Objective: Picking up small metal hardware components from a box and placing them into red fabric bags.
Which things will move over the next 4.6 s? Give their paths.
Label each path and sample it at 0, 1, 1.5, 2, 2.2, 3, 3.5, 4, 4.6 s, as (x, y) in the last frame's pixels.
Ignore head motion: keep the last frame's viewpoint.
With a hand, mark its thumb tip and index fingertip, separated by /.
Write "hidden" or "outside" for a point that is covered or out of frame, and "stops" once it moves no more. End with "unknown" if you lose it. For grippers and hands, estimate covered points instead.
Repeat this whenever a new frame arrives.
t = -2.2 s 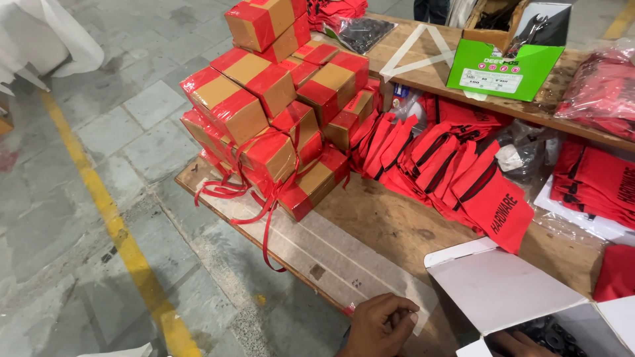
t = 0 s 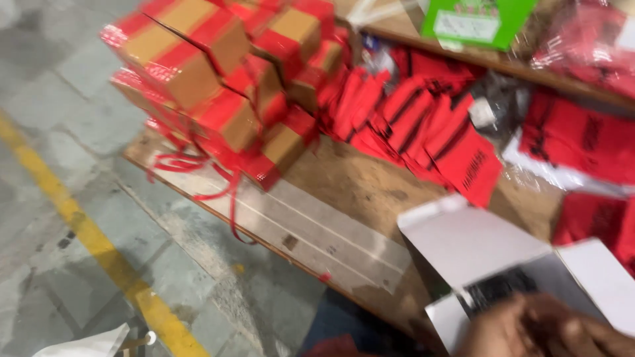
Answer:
handful of small black metal nuts: hidden (555, 326) (549, 322) (514, 317) (520, 318) (530, 319) (526, 329) (527, 328) (521, 327)
left hand: (516, 296)/(546, 305) (491, 282)/(542, 286) (489, 284)/(538, 281) (485, 283)/(531, 273) (489, 284)/(537, 278) (521, 311)/(545, 286) (523, 355)/(544, 287) (516, 354)/(545, 286) (512, 347)/(540, 281)
right hand: (617, 311)/(573, 308) (608, 337)/(570, 301) (600, 336)/(569, 309) (625, 344)/(580, 322) (605, 330)/(558, 322) (602, 340)/(573, 307) (604, 346)/(575, 317) outside/(567, 310) (617, 351)/(599, 311)

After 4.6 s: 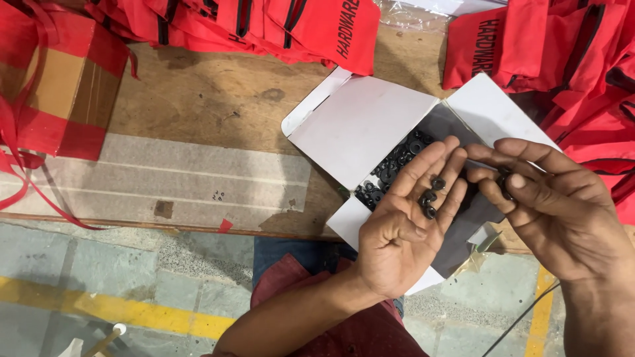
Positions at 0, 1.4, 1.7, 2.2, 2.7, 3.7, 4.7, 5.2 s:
left hand: (422, 233)/(441, 143) (433, 210)/(449, 147) (429, 208)/(445, 147) (391, 180)/(438, 139) (384, 176)/(439, 141) stops
right hand: (519, 182)/(502, 147) (474, 213)/(461, 181) (461, 213)/(460, 179) (474, 223)/(466, 183) (488, 201)/(468, 189) (490, 193)/(463, 175) (520, 191)/(484, 153) (518, 169)/(473, 164)

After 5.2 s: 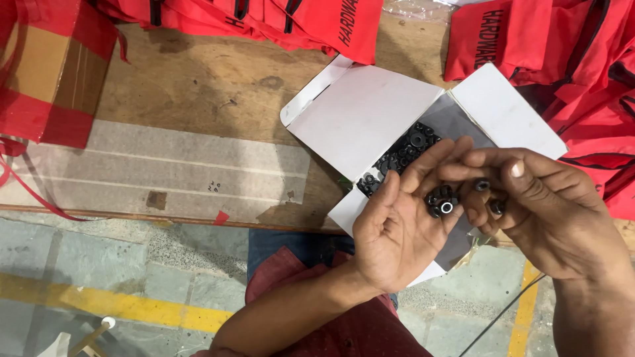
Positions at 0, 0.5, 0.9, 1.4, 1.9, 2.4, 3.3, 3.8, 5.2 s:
handful of small black metal nuts: (443, 200) (438, 196) (438, 195) (435, 193) (427, 200) (419, 206) (406, 211) stops
left hand: (388, 171)/(448, 144) (389, 170)/(448, 141) (388, 171)/(450, 142) (385, 168)/(444, 140) (379, 175)/(435, 143) (368, 180)/(424, 147) (356, 182)/(414, 148) (354, 180)/(412, 146) (352, 177)/(408, 145)
right hand: (522, 164)/(475, 159) (526, 168)/(486, 163) (511, 173)/(473, 147) (517, 181)/(500, 162) (445, 225)/(453, 198) (451, 214)/(452, 186) (419, 248)/(416, 219) stops

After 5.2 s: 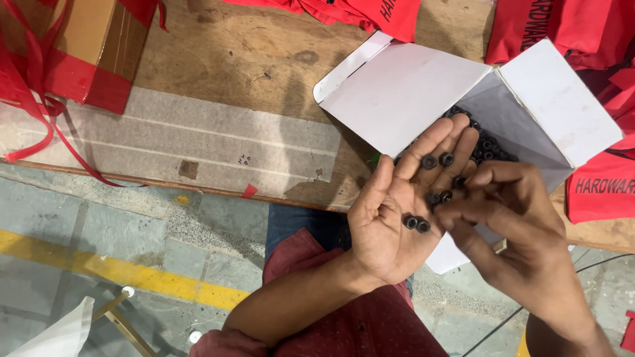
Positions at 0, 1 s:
handful of small black metal nuts: (435, 192) (393, 188)
left hand: (384, 154)/(446, 122) (335, 153)/(397, 110)
right hand: (445, 229)/(446, 203) (577, 203)/(581, 210)

